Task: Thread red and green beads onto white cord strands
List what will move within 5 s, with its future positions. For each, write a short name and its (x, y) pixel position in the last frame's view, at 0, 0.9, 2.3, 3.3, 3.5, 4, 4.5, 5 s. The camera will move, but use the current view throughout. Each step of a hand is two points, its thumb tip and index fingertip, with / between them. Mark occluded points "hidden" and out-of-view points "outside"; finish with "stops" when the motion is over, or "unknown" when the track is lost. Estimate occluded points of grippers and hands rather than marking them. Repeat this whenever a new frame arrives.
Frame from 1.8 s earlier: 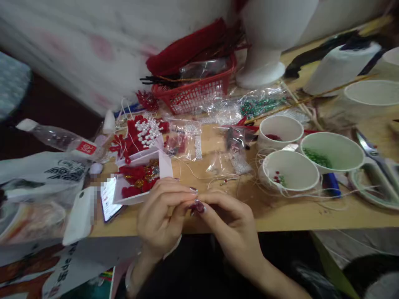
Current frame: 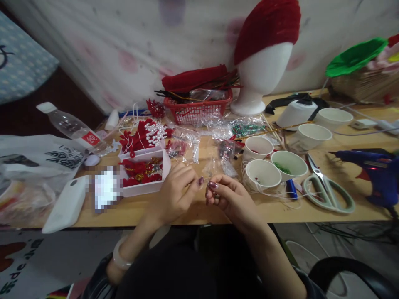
white cord strand with small beads: (208, 183) (205, 178) (206, 179) (206, 179) (206, 179) (207, 179) (210, 181) (206, 175)
left hand: (201, 179)/(195, 192) (195, 167)/(208, 177) (199, 166)/(210, 177) (200, 167)/(210, 177) (200, 168)/(211, 178) (200, 169)/(211, 180) (197, 170)/(205, 178) (160, 150)/(171, 144)
right hand: (210, 184)/(211, 187) (208, 179)/(201, 177) (209, 181)/(201, 175) (209, 179)/(202, 176) (208, 180)/(201, 178) (209, 177)/(200, 179) (212, 179)/(207, 185) (217, 185)/(213, 177)

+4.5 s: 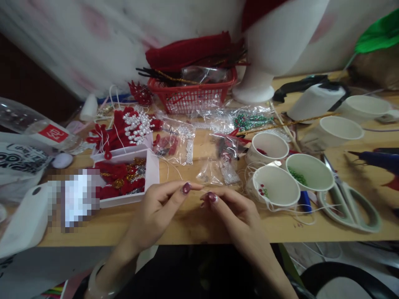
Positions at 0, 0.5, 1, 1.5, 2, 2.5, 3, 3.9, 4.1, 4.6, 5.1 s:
white cord strand with small beads: (206, 196) (200, 191) (197, 205) (191, 214) (193, 208) (188, 211) (188, 202) (181, 196) (183, 200) (188, 207) (189, 208)
clear bag of red and white beads: (175, 141) (175, 141) (175, 141) (180, 145) (199, 147) (182, 140) (176, 142) stops
left hand: (189, 184)/(200, 189) (133, 159)/(151, 148) (171, 186)/(207, 184) (181, 127)/(179, 129) (203, 147)/(200, 143) (187, 140)/(178, 144) (167, 128)/(171, 133) (178, 179)/(187, 183) (187, 182)/(193, 189) (190, 189)/(195, 192) (191, 188)/(197, 194)
right hand: (208, 194)/(202, 201) (215, 201)/(210, 189) (205, 205)/(193, 210) (196, 206)/(196, 211) (198, 207)/(191, 210) (191, 209)/(191, 217) (194, 198)/(190, 201) (186, 199)/(179, 202) (184, 199)/(180, 213) (183, 201)/(190, 221) (183, 202)/(195, 224)

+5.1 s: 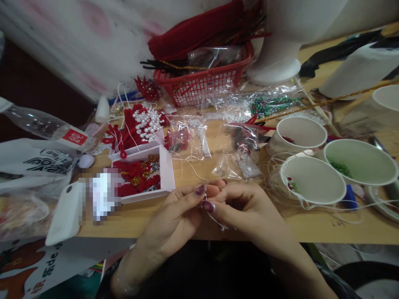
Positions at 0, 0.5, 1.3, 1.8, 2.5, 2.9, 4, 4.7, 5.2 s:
left hand: (209, 187)/(216, 193) (209, 188)/(217, 197) (209, 194)/(213, 200) (205, 192)/(211, 196) (212, 203)/(210, 198) (208, 205)/(206, 198) (202, 201)/(200, 191) (202, 196)/(199, 191) (202, 196)/(197, 191)
right hand: (201, 202)/(216, 225) (205, 204)/(219, 225) (202, 212)/(211, 229) (202, 206)/(200, 220) (213, 205)/(205, 207) (212, 211)/(202, 212) (203, 203)/(197, 201) (202, 203)/(200, 203) (206, 205)/(200, 203)

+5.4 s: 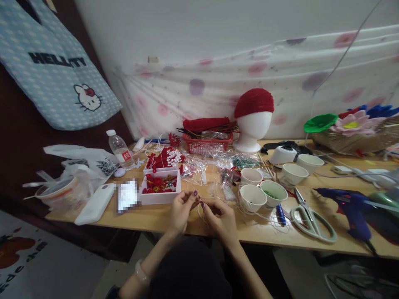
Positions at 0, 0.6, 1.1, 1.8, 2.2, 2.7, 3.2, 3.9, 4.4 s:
white cord strand with small beads: (200, 204) (204, 197) (202, 196) (201, 195) (201, 197) stops
right hand: (204, 202)/(200, 204) (206, 198)/(203, 201) (203, 198)/(201, 199) (203, 200)/(200, 198) (203, 200)/(200, 199) (203, 201)/(200, 201) (203, 200)/(195, 194) (202, 204)/(194, 200) (204, 202)/(200, 201)

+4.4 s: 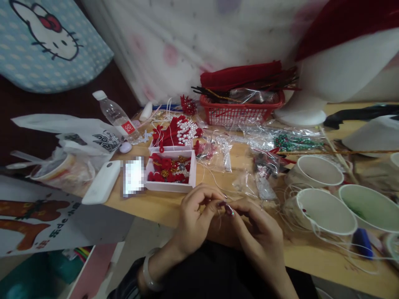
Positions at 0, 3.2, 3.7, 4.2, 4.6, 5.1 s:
white cord strand with small beads: (229, 209) hidden hidden (329, 162) (296, 134) (291, 130)

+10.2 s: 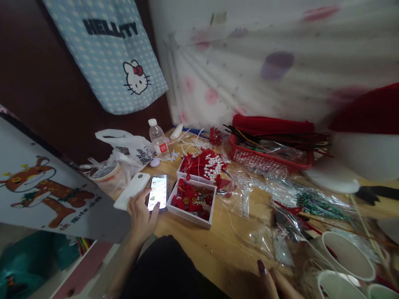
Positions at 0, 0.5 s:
left hand: (156, 202)/(151, 191) (146, 180)/(149, 177)

